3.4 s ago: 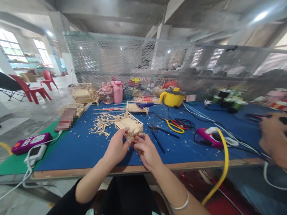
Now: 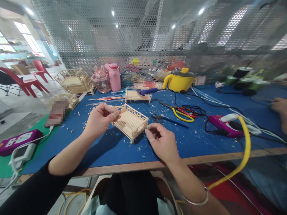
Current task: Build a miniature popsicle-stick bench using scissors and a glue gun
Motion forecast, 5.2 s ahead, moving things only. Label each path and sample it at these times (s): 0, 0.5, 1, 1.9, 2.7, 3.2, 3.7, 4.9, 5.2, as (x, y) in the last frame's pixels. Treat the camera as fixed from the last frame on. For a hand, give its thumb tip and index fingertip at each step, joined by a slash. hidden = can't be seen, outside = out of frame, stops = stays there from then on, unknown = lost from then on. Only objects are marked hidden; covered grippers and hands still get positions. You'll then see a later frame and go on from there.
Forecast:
miniature wooden stick bench: (131, 123) (134, 123) (130, 124) (129, 120) (130, 117) stops
short wooden stick: hidden hidden hidden hidden (107, 114) (91, 143) (58, 202) hidden hidden
left hand: (120, 112)/(115, 114) (136, 124)/(141, 123) (130, 127)/(132, 129) (102, 95)/(104, 105) (108, 105)/(107, 109) unknown
right hand: (147, 130)/(147, 129) (144, 131)/(141, 132) (143, 151)/(146, 157) (135, 133)/(151, 104) (147, 117)/(151, 96) (144, 125)/(143, 115) (149, 96)/(148, 91) (145, 104)/(140, 104) (148, 105)/(144, 104)

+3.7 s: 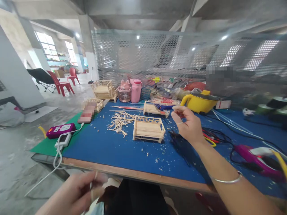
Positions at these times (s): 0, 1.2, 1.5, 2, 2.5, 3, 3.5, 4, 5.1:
left hand: (107, 173)/(111, 167) (117, 114)/(118, 112) (128, 110)/(131, 111) (120, 117)/(122, 119) (141, 118)/(139, 119) (131, 107)/(130, 110) (134, 113)/(135, 114) (121, 124)/(121, 124) (136, 120)/(136, 114)
right hand: (173, 114)/(171, 109) (165, 119)/(159, 118) (168, 121)/(163, 119) (174, 121)/(172, 120) (174, 126)/(170, 124) (174, 126)/(171, 124) (171, 125)/(168, 123) (169, 126)/(166, 126) (167, 149)/(168, 120)

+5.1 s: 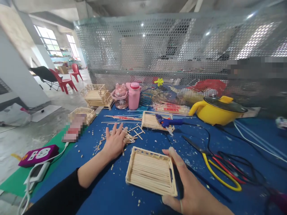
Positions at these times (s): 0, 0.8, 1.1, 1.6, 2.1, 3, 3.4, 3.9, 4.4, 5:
long thin wooden stick: hidden hidden hidden hidden hidden (153, 139) (150, 150) stops
left hand: (129, 139)/(130, 129) (120, 118)/(121, 119) (111, 124)/(113, 124) (119, 120)/(120, 120) (128, 120)/(128, 121) (136, 135)/(141, 131) (132, 137)/(134, 132) (135, 145)/(135, 136) (136, 146)/(137, 138) (133, 145)/(133, 131)
right hand: (166, 196)/(169, 150) (164, 199)/(166, 148) (164, 194)/(166, 147) (164, 195)/(165, 148) (163, 196)/(163, 148) (170, 150)/(164, 137) (171, 154)/(163, 152) (170, 156)/(162, 153) stops

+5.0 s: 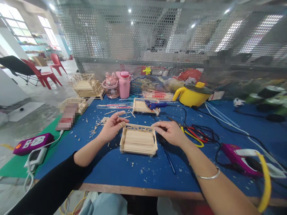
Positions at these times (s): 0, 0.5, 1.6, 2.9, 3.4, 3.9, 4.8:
long thin wooden stick: (139, 125) (140, 126) (139, 126) (136, 126) (138, 124) (140, 119) (148, 117)
left hand: (127, 122)/(126, 113) (127, 123)/(125, 114) (127, 125)/(127, 116) (121, 117)/(125, 116) (100, 113)/(101, 111) (111, 119)/(114, 120) (128, 125)/(132, 127)
right hand: (155, 128)/(151, 129) (156, 128)/(153, 129) (152, 127)/(149, 129) (148, 127)/(145, 128) (149, 124)/(146, 127) (151, 121)/(149, 123) (157, 123)/(154, 123)

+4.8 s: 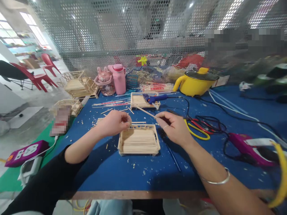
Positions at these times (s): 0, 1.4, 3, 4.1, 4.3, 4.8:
long thin wooden stick: (147, 113) (138, 116) (155, 110) (138, 115) (134, 116) hidden
thin wooden stick: (138, 123) (137, 123) hidden hidden (132, 121) (136, 121)
left hand: (125, 124)/(129, 126) (129, 124)/(136, 119) (108, 121)/(112, 121) (116, 113)/(117, 106) (126, 118)/(128, 110) (128, 122)/(130, 118)
right hand: (157, 119)/(154, 119) (144, 123)/(142, 122) (155, 117)/(155, 114) (146, 115)/(140, 108) (139, 118)/(135, 116) (144, 123)/(140, 123)

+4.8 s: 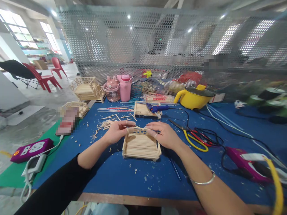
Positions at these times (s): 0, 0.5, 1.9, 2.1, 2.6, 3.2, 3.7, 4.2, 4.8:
long thin wooden stick: hidden hidden (165, 140) (165, 140) (159, 132) (151, 123) (149, 132) (142, 130) (142, 129)
left hand: (134, 128)/(135, 125) (135, 130)/(137, 127) (135, 131)/(136, 121) (137, 131)/(137, 121) (117, 125)/(118, 121) (137, 126)/(141, 127) (139, 129)/(145, 129) (129, 123)/(129, 119) (131, 127)/(129, 121)
right hand: (148, 130)/(144, 130) (149, 131)/(145, 129) (180, 111)/(167, 117) (175, 113)/(170, 121) (157, 134)/(155, 136) (165, 126)/(161, 119) (161, 133)/(157, 131) (159, 131)/(155, 133) (154, 131)/(151, 133)

